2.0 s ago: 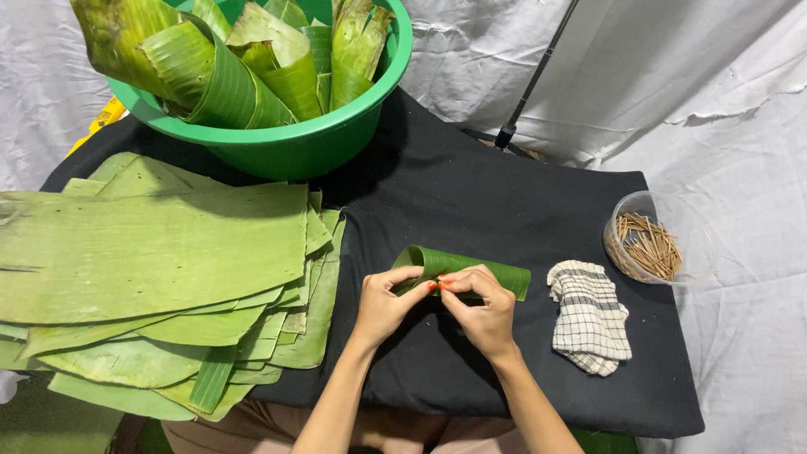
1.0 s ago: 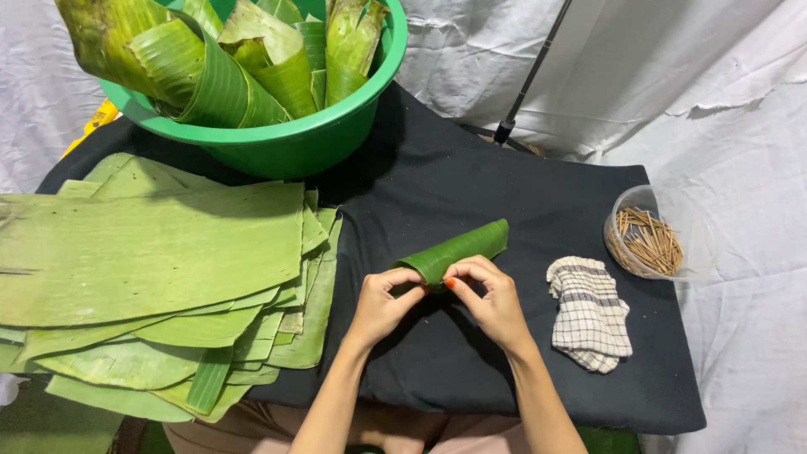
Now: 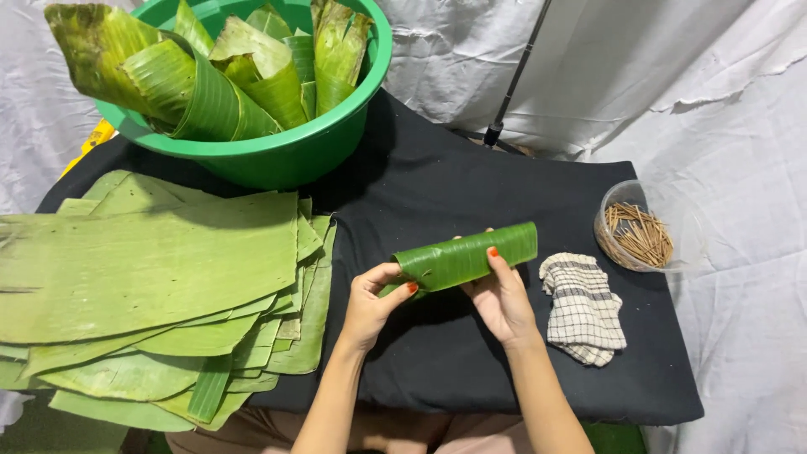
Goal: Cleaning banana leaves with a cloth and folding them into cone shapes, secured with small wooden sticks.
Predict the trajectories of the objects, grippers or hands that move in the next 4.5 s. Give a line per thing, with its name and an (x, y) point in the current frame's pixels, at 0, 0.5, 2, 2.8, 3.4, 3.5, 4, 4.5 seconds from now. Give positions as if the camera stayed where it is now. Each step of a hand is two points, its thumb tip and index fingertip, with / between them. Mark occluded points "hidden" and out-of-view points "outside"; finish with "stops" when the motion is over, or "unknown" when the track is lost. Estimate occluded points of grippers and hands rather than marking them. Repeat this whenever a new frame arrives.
rolled banana leaf cone: (464, 257) (517, 283) (621, 337) (620, 331) (618, 318) (614, 318) (619, 320) (620, 320)
small wooden stick: (426, 272) (477, 269) (597, 365) (600, 365) (604, 341) stops
left hand: (420, 287)/(416, 273) (451, 302)/(446, 275) (643, 309)/(644, 299) (637, 292)/(642, 290) (617, 265)/(622, 263) (613, 264)/(619, 262) (619, 267)/(624, 265) (621, 267)/(624, 263)
right hand: (489, 248)/(486, 230) (538, 283)/(542, 258) (694, 272)/(684, 267) (649, 257)/(653, 266) (645, 238)/(640, 236) (638, 237)/(636, 235) (630, 235)/(633, 238) (625, 243)/(633, 247)

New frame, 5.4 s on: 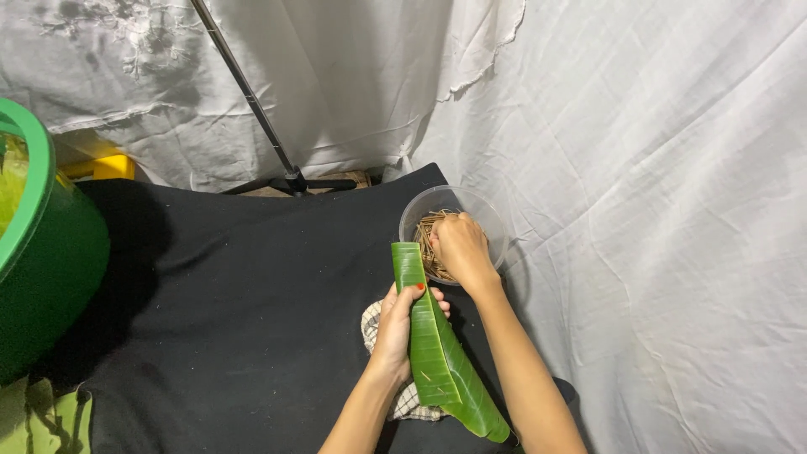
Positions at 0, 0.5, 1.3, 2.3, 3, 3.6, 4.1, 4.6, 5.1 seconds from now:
rolled banana leaf cone: (434, 344) (433, 344) (401, 356) (243, 446) (244, 452) (253, 448) (263, 443) (259, 437) (263, 428)
small wooden stick: (425, 376) (424, 376) (390, 393) outside outside outside outside outside outside
small wooden stick: hidden hidden (411, 287) (238, 373) (228, 381) (250, 369) (271, 359) (268, 355) (274, 348)
left hand: (419, 290)/(425, 281) (418, 289)/(427, 281) (386, 296)/(391, 288) (225, 390)/(238, 362) (221, 386)/(246, 357) (257, 418)/(260, 358) (259, 418)/(247, 381) (239, 406)/(241, 387) (240, 403)/(248, 363)
right hand: (438, 239)/(440, 241) (450, 239)/(448, 240) (419, 272)/(418, 268) (241, 363)/(241, 355) (237, 373)/(233, 374) (243, 358)/(249, 360) (264, 341)/(277, 354) (261, 336)/(274, 353) (267, 327)/(279, 347)

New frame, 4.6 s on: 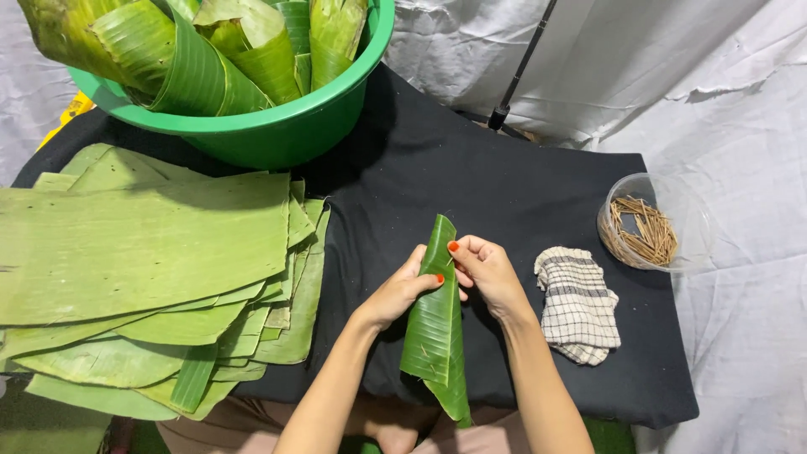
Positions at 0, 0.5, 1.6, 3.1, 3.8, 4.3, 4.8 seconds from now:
rolled banana leaf cone: (435, 318) (441, 313) (433, 305) (452, 233) (474, 253) (414, 204) (392, 199)
left hand: (452, 282)/(454, 269) (452, 280)/(468, 253) (439, 246)/(452, 231) (373, 206)/(375, 205) (449, 300)/(464, 256) (436, 262)/(444, 235) (418, 235)/(433, 210)
right hand: (451, 242)/(452, 261) (459, 236)/(459, 258) (452, 245)/(454, 246) (513, 250)/(516, 227) (527, 241)/(534, 224) (462, 257)/(465, 245) (440, 279)/(447, 249)

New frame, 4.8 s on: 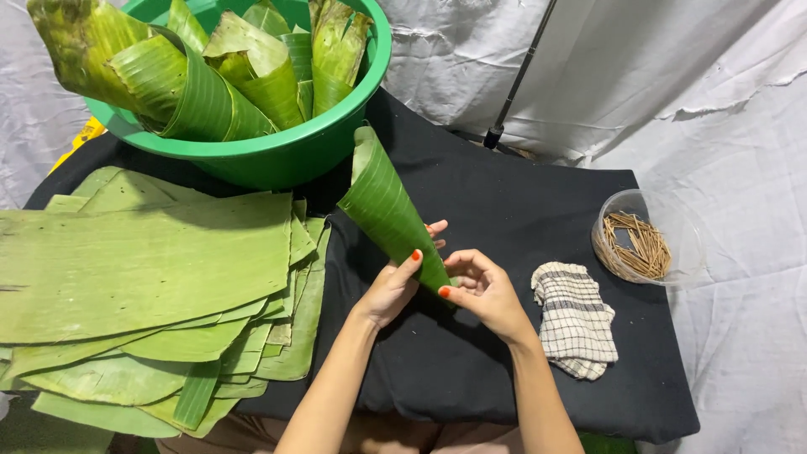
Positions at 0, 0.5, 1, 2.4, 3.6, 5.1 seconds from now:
rolled banana leaf cone: (393, 214) (394, 229) (404, 229) (447, 248) (441, 239) (396, 185)
small wooden stick: hidden (444, 242) (464, 244) (486, 264) hidden hidden
left hand: (420, 249)/(434, 225) (392, 229)/(337, 213) (383, 230)/(374, 223) (398, 242)/(391, 227) (408, 251)/(404, 243) (391, 248)/(375, 184)
right hand: (441, 291)/(448, 262) (465, 265)/(465, 249) (479, 258)/(479, 249) (512, 265)/(504, 246) (498, 260)/(508, 231) (422, 249)/(424, 206)

